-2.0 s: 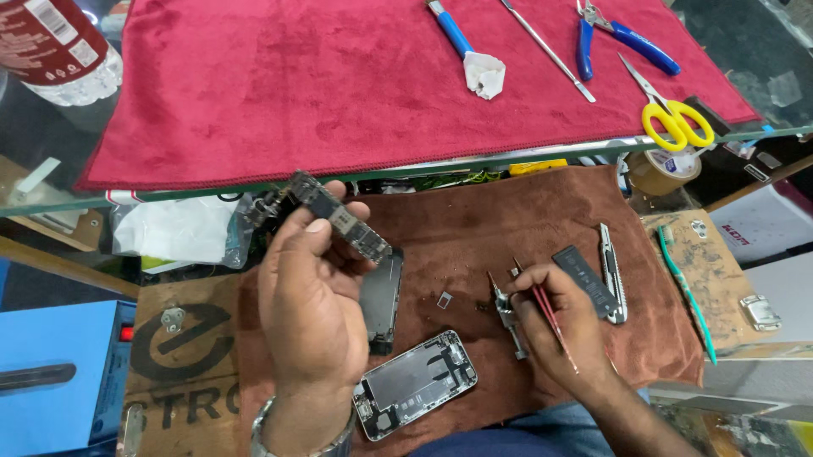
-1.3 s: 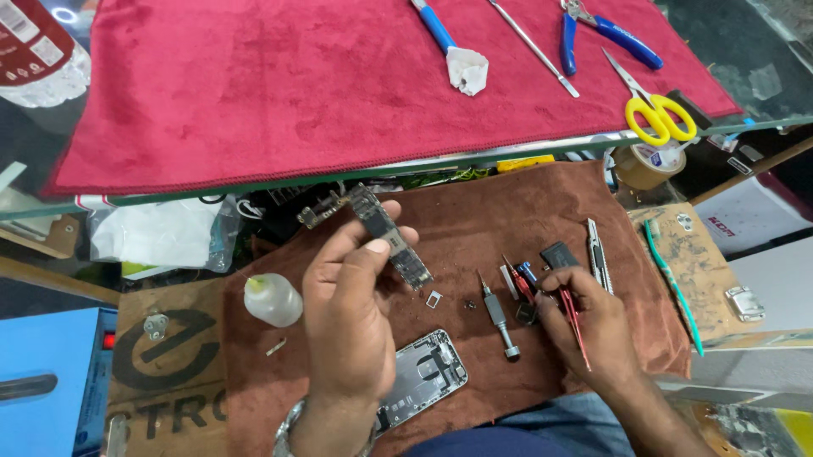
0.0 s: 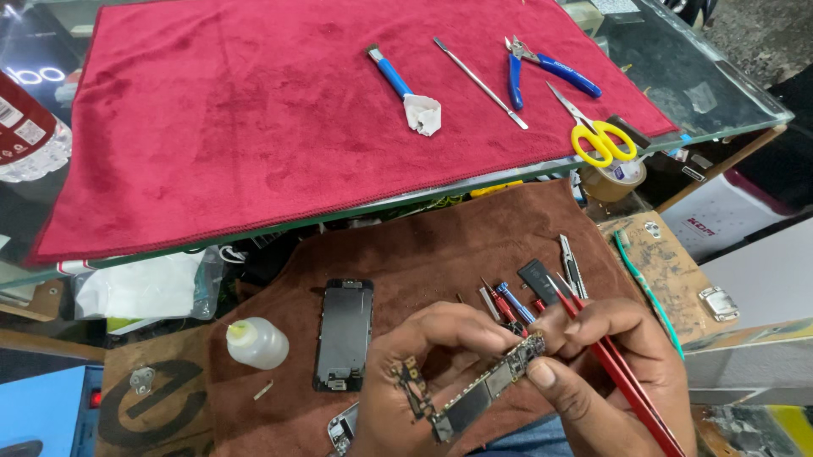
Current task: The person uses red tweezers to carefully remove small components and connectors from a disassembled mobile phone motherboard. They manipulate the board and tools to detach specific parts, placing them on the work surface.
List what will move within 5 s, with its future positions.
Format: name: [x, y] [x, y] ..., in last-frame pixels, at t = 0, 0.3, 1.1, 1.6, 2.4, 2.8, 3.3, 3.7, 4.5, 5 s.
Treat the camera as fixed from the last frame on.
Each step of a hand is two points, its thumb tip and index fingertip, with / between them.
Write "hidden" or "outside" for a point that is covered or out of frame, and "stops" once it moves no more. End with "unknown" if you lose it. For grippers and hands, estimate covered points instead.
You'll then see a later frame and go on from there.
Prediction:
phone motherboard: [483, 392] [492, 372] [501, 341] [471, 335] [535, 341] [520, 362] [468, 324] [482, 335] [492, 350] [494, 352]
red tweezers: [616, 368] [642, 369] [648, 368] [604, 381] [685, 347] [610, 355] [616, 381] [650, 393] [580, 430] [582, 429]
left hand: [505, 376]/[493, 348] [503, 374]/[484, 344] [495, 358]/[488, 323] [465, 338]/[458, 322] [496, 363]/[487, 303] [523, 377]/[523, 359] [476, 345]/[491, 337] [491, 354]/[508, 351] [493, 375]/[518, 378] [503, 374]/[522, 379]
right hand: [546, 369]/[579, 334] [567, 361]/[598, 325] [587, 353]/[609, 327] [553, 373]/[569, 357] [608, 316]/[649, 298] [557, 325]/[569, 307] [588, 375]/[598, 351] [597, 380]/[613, 336] outside/[610, 436] outside/[609, 432]

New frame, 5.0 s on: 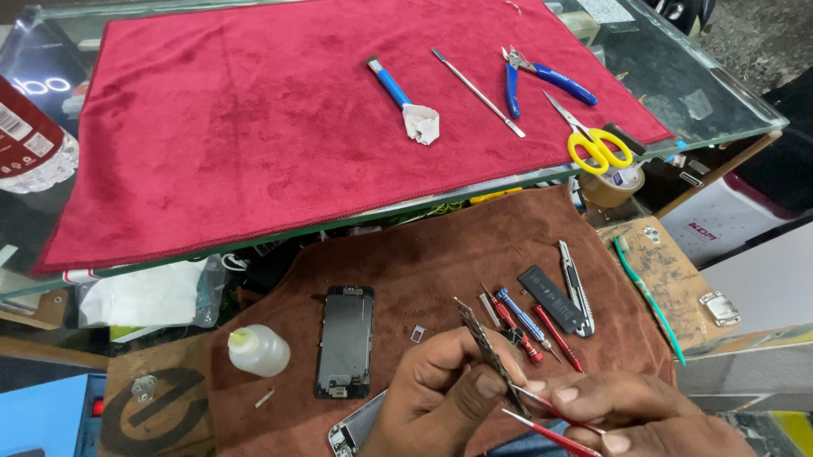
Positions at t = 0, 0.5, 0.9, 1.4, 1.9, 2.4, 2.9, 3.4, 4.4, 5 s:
phone motherboard: [488, 353] [489, 357] [487, 350] [481, 343] [484, 364] [438, 367] [448, 378] [456, 390] [452, 405] [443, 381]
red tweezers: [578, 429] [547, 429] [586, 428] [673, 370] [647, 412] [570, 415] [567, 431] [562, 437] [581, 442] [553, 440]
left hand: [496, 375]/[516, 380] [501, 388]/[519, 389] [496, 378]/[516, 379] [478, 345]/[466, 307] [464, 334]/[476, 341] [386, 291]/[432, 329] [390, 300]/[449, 334] [411, 306]/[463, 346] [439, 305]/[470, 367] [421, 295]/[453, 341]
right hand: outside/[604, 432] [596, 450]/[574, 427] [623, 444]/[607, 425] [604, 366]/[615, 340] [595, 402]/[611, 377] [559, 416]/[534, 393] [565, 437]/[553, 412] [554, 438]/[549, 411] [540, 436]/[539, 416] outside/[552, 432]

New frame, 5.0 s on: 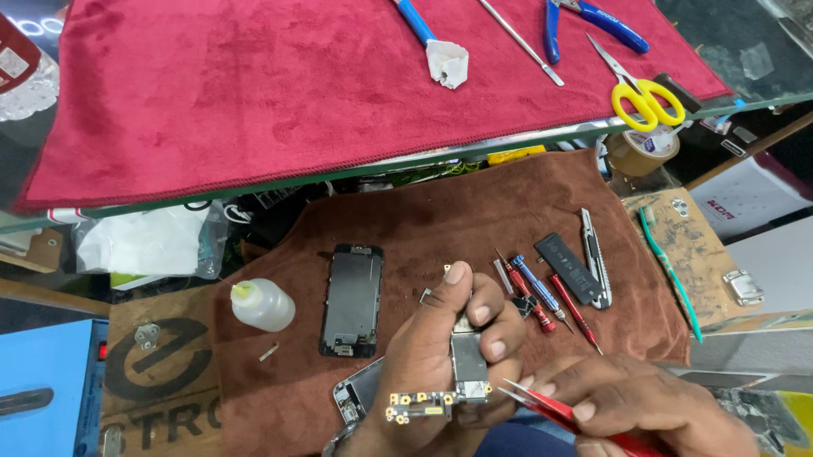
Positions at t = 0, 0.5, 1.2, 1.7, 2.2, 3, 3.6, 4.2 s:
red tweezers: [578, 421] [588, 419] [561, 411] [529, 403] [551, 415] [505, 405] [499, 410] [506, 399]
left hand: [446, 262]/[479, 314] [459, 268]/[482, 314] [456, 264]/[477, 311] [465, 273]/[472, 311] [473, 276]/[486, 324] [468, 275]/[471, 316] [475, 277]/[476, 321] [468, 272]/[474, 312]
right hand: [575, 441]/[578, 414] [568, 418]/[580, 401] [541, 440]/[544, 420] [516, 420]/[538, 397] [558, 448]/[560, 406] [506, 418]/[518, 405] [512, 402]/[517, 401] [513, 415]/[528, 401]

